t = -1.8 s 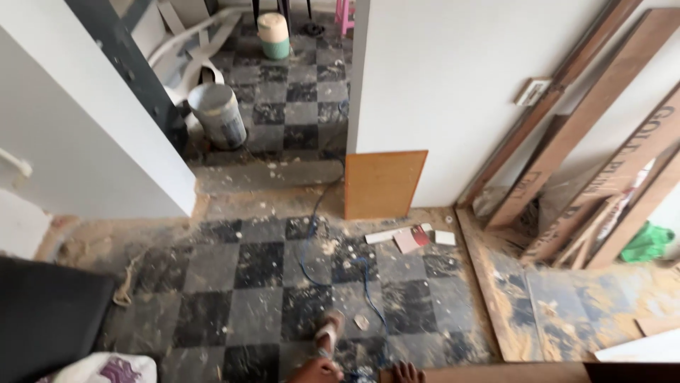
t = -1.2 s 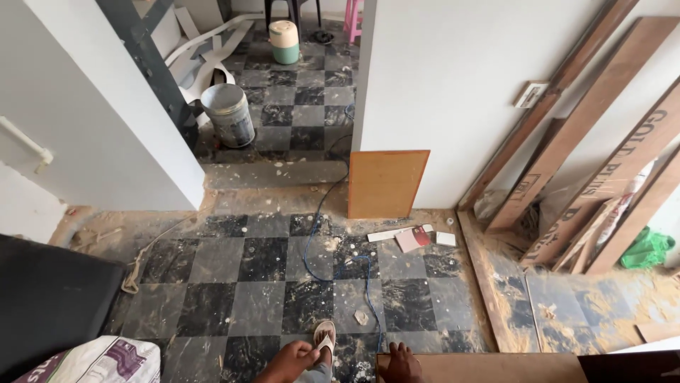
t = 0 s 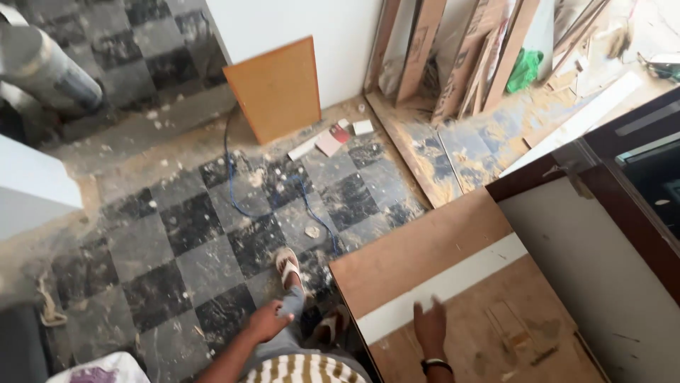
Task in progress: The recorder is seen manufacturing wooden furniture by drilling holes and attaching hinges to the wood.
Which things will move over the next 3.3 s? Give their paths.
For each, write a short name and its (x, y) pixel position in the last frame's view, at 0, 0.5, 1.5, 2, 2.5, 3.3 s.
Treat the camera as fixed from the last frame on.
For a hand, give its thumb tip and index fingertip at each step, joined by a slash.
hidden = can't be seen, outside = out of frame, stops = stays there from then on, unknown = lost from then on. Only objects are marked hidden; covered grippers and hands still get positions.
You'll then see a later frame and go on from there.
plywood panel with white strip: (457, 296) (457, 296) (475, 289) (519, 314) (434, 318) (390, 276)
left hand: (293, 318)/(281, 308) (299, 301)/(285, 291) (288, 331)/(274, 316) (251, 358)/(235, 351) (251, 356)/(235, 353) (249, 360)/(235, 357)
right hand: (416, 303)/(433, 299) (369, 287)/(381, 265) (353, 299)/(353, 288) (352, 297)/(359, 296) stops

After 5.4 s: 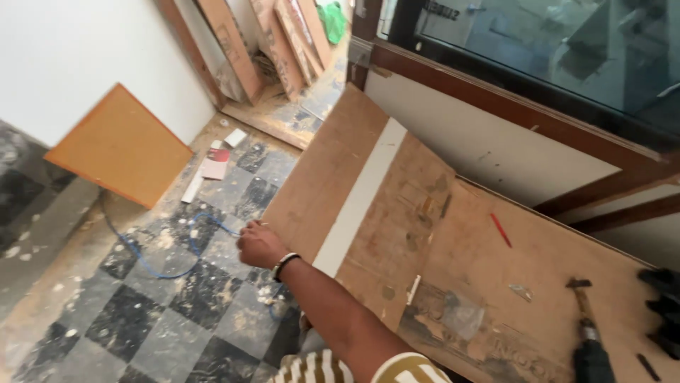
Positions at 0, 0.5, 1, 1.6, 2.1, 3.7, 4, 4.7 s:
plywood panel with white strip: (361, 207) (372, 216) (359, 236) (376, 236) (365, 248) (332, 218) (382, 192) (368, 203)
right hand: (246, 256)/(249, 253) (255, 255)/(262, 253) (248, 258)/(251, 256) (265, 247)/(265, 242) (255, 249)/(254, 242) (249, 256)/(243, 252) (292, 225)/(281, 218) (293, 237)/(280, 229)

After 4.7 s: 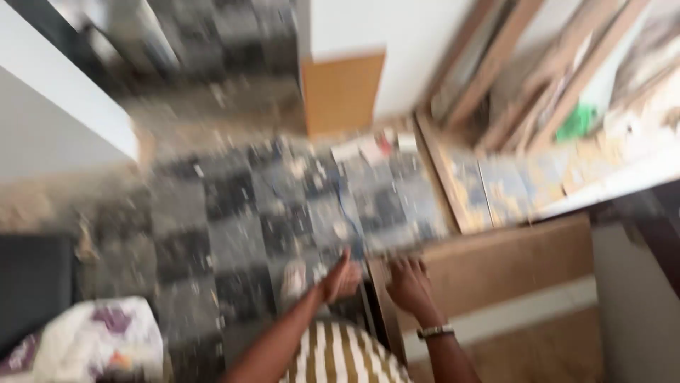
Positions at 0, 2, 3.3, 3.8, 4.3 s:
plywood panel with white strip: (497, 319) (547, 227) stops
left hand: (343, 252)/(357, 263) (338, 219)/(342, 245) unknown
right hand: (396, 281)/(390, 263) (401, 254)/(400, 238) (401, 241)/(401, 238) (401, 249)/(400, 236) (405, 250)/(403, 234)

